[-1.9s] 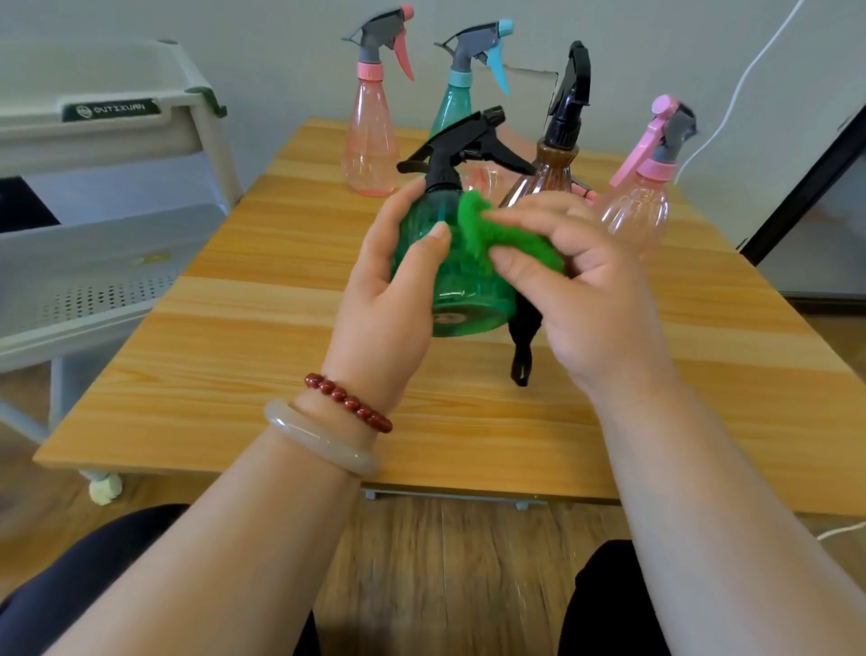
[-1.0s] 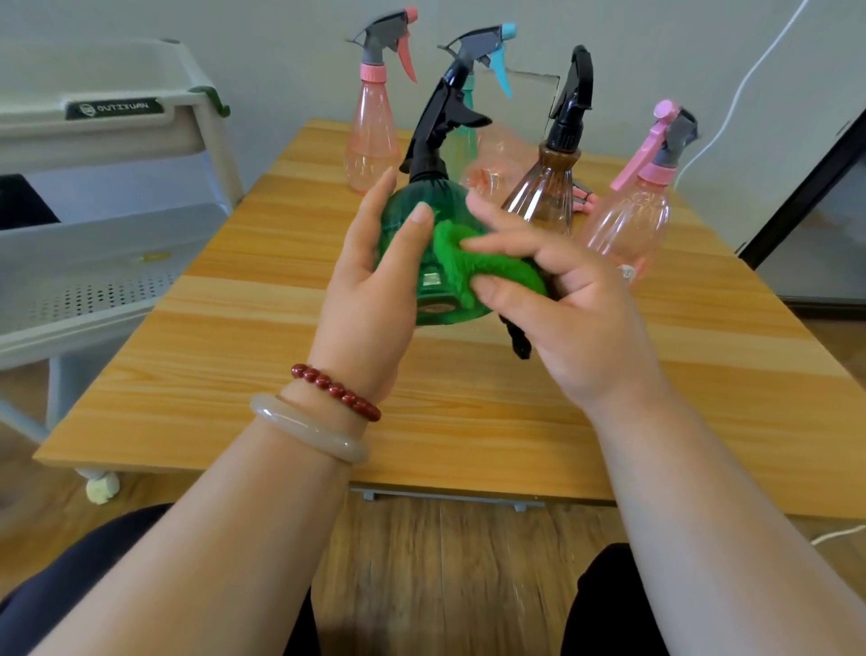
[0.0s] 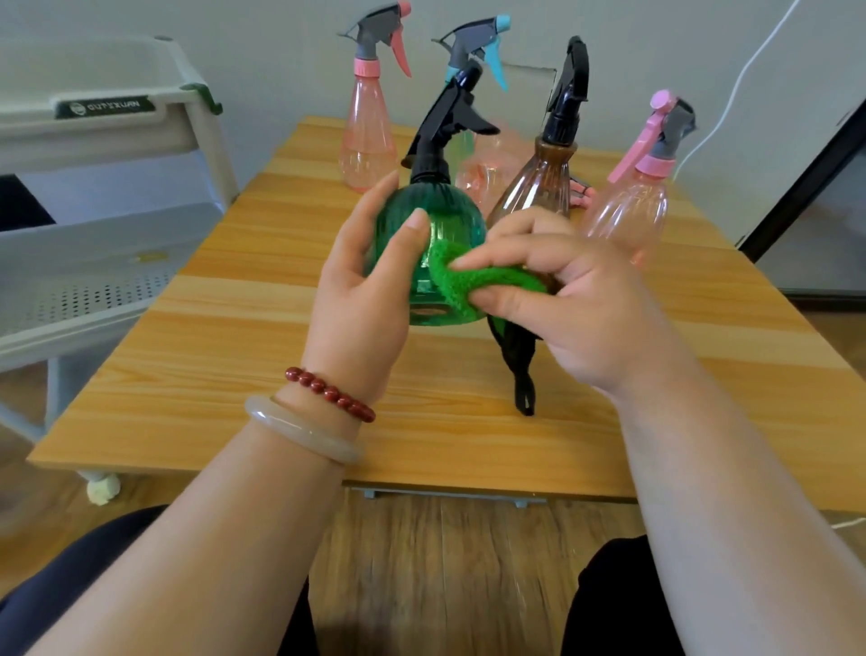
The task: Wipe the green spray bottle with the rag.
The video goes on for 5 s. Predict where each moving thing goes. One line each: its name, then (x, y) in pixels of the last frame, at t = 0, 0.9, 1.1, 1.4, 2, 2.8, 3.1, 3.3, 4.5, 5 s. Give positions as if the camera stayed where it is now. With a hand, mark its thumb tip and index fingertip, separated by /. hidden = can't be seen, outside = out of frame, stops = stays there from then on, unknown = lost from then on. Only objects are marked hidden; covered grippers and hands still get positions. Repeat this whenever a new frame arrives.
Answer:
dark green spray bottle: (430, 238) (462, 246) (439, 248) (456, 264) (452, 261) (437, 242) (445, 248) (434, 236) (419, 288) (420, 289)
green and black rag: (483, 284) (528, 226) (497, 244) (513, 229) (502, 247) (496, 249) (507, 227) (500, 233) (519, 277) (495, 298)
left hand: (427, 213)/(405, 171) (437, 215)/(432, 184) (437, 221)/(418, 180) (454, 235)/(440, 200) (445, 234)/(434, 204) (415, 215)/(416, 191) (422, 212)/(429, 204) (413, 207)/(405, 184) (450, 262)/(444, 236) (447, 260)/(454, 234)
right hand: (462, 293)/(450, 258) (507, 221)/(502, 190) (472, 256)/(463, 214) (492, 225)/(485, 193) (488, 246)/(483, 215) (494, 254)/(485, 225) (490, 234)/(488, 193) (456, 262)/(482, 192) (510, 256)/(508, 235) (482, 274)/(479, 248)

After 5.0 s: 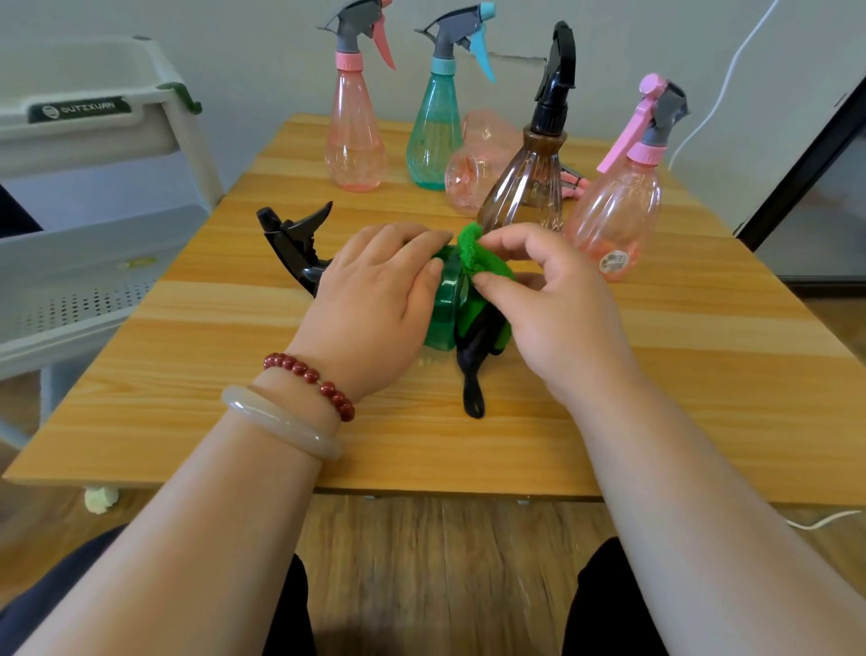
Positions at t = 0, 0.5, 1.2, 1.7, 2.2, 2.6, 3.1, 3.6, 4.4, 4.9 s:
green and black rag: (483, 295) (476, 316) (471, 336) (467, 355) (482, 312) (482, 299) (483, 300) (482, 297) (479, 320) (484, 363)
right hand: (469, 270)/(465, 243) (458, 296)/(465, 270) (454, 331)/(452, 309) (450, 346)/(443, 327) (466, 274)/(473, 253) (476, 254)/(475, 234) (476, 253)/(474, 235) (483, 251)/(477, 233) (473, 277)/(469, 264) (454, 317)/(457, 306)

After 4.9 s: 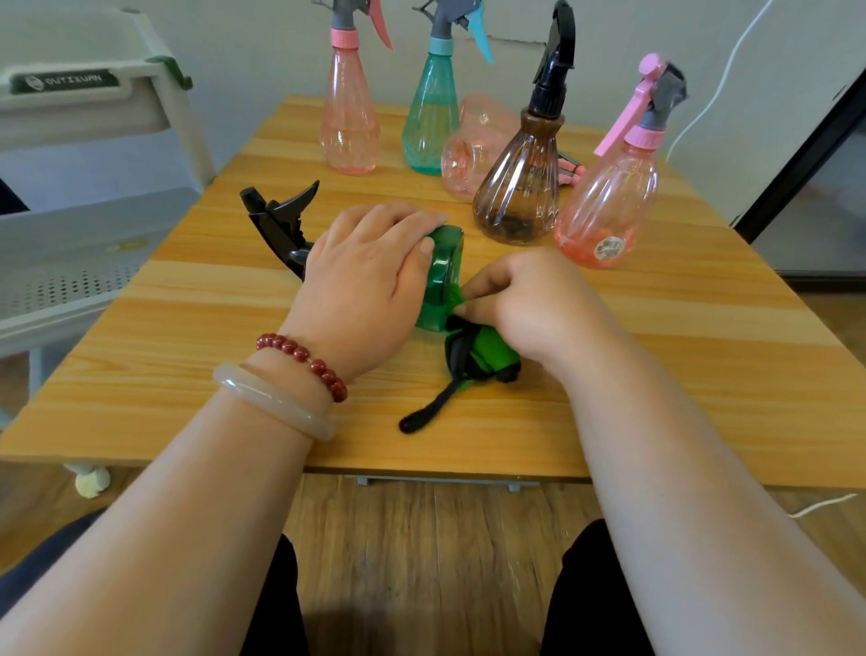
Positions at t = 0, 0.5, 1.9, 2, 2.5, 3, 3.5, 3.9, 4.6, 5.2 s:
green and black rag: (478, 346) (470, 331) (462, 358) (468, 335) (472, 294) (473, 306) (471, 265) (472, 280) (466, 327) (469, 324)
right hand: (448, 299)/(451, 289) (451, 288)/(459, 285) (442, 314)/(448, 302) (448, 289)/(457, 278) (461, 249)/(472, 237) (460, 257)/(461, 244) (463, 229)/(465, 203) (453, 247)/(464, 225) (450, 290)/(458, 270) (457, 279)/(460, 265)

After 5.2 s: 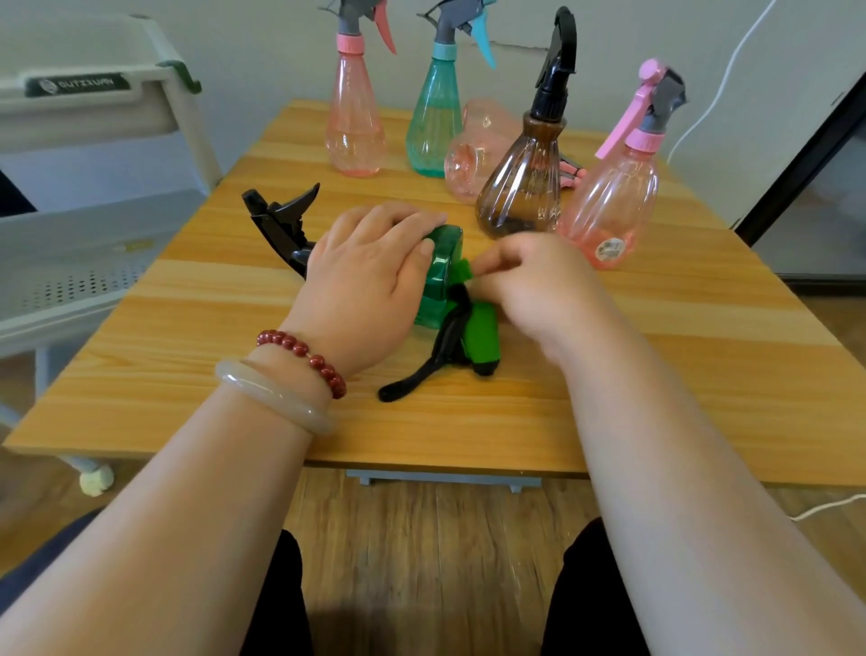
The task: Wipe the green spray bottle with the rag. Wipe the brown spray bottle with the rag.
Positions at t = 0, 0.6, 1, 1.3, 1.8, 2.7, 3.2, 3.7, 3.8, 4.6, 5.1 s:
dark green spray bottle: (395, 269) (394, 268) (393, 269) (394, 270) (377, 280) (362, 220) (347, 211) (326, 157) stops
green and black rag: (471, 325) (472, 310) (498, 302) (491, 321) (530, 292) stops
left hand: (420, 237)/(440, 211) (421, 237)/(440, 212) (420, 241)/(439, 215) (417, 245)/(438, 215) (353, 267)/(368, 238) (405, 236)/(329, 173) (375, 239)/(304, 168) (353, 181)/(286, 129) (356, 175)/(283, 126) (358, 177)/(276, 119) (413, 219)/(402, 184)
right hand: (460, 279)/(462, 265) (469, 268)/(459, 259) (504, 266)/(489, 249) (505, 293)/(480, 274) (418, 268)/(449, 186) (366, 337)/(412, 208) (399, 286)/(400, 242) (411, 252)/(409, 224) (410, 254)/(405, 230) (423, 250)/(419, 218) (522, 276)/(505, 225)

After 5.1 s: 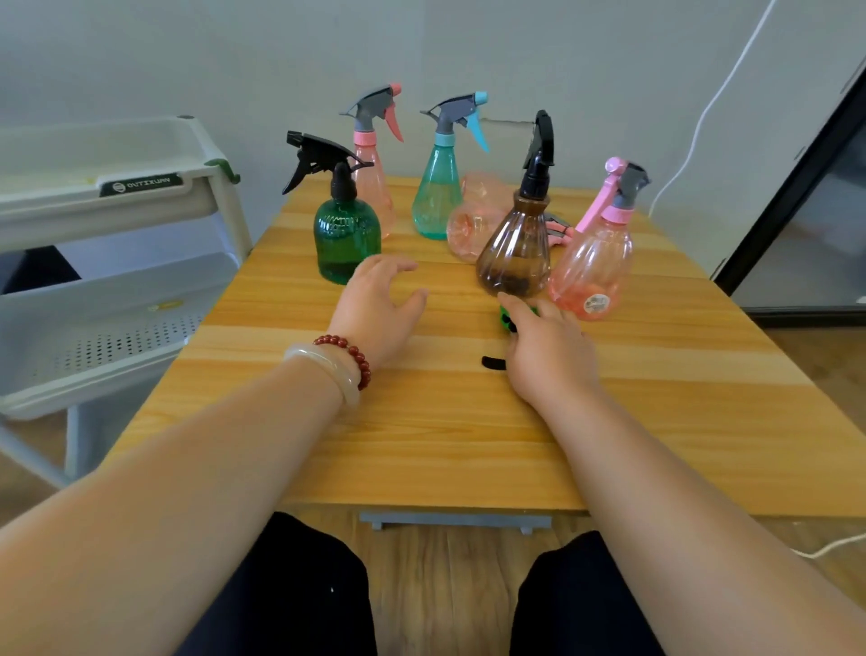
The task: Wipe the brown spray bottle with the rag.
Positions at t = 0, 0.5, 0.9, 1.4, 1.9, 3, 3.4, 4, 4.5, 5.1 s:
green and black rag: (509, 325) (509, 325) (509, 325) (535, 330) (518, 319) (491, 166) (484, 178) (494, 204) (471, 192) (463, 215)
brown spray bottle: (520, 235) (520, 235) (528, 233) (459, 260) (428, 279) (408, 297) (406, 298) (403, 295) stops
left hand: (423, 287)/(413, 256) (537, 258)/(505, 210) (543, 246)/(519, 205) (481, 264)/(444, 211) (435, 276)/(408, 227) (419, 171)/(424, 156) (415, 174)/(424, 156) (411, 172)/(420, 154) stops
right hand: (520, 331)/(503, 286) (538, 322)/(537, 292) (545, 322)/(541, 293) (535, 324)/(527, 298) (513, 315)/(504, 291) (497, 147)/(494, 125) (486, 168)/(483, 154) (490, 192)/(486, 181) (467, 180)/(463, 170) (460, 207)/(451, 199)

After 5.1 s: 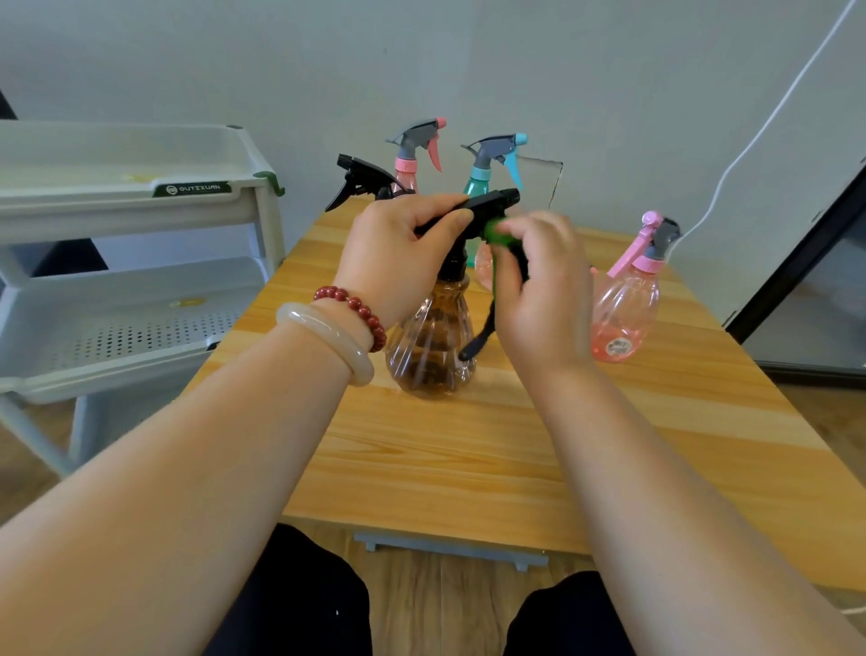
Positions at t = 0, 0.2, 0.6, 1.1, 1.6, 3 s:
green and black rag: (501, 250) (542, 272) (513, 232) (506, 264) (523, 295) (538, 252)
left hand: (459, 205)/(472, 188) (452, 207)/(467, 192) (472, 198)/(482, 188) (473, 199)/(486, 194) (470, 199)/(485, 197) (446, 184)/(464, 179)
right hand: (504, 245)/(495, 236) (544, 257)/(538, 244) (525, 194)/(517, 171) (513, 234)/(504, 218) (530, 265)/(522, 247) (554, 212)/(545, 191)

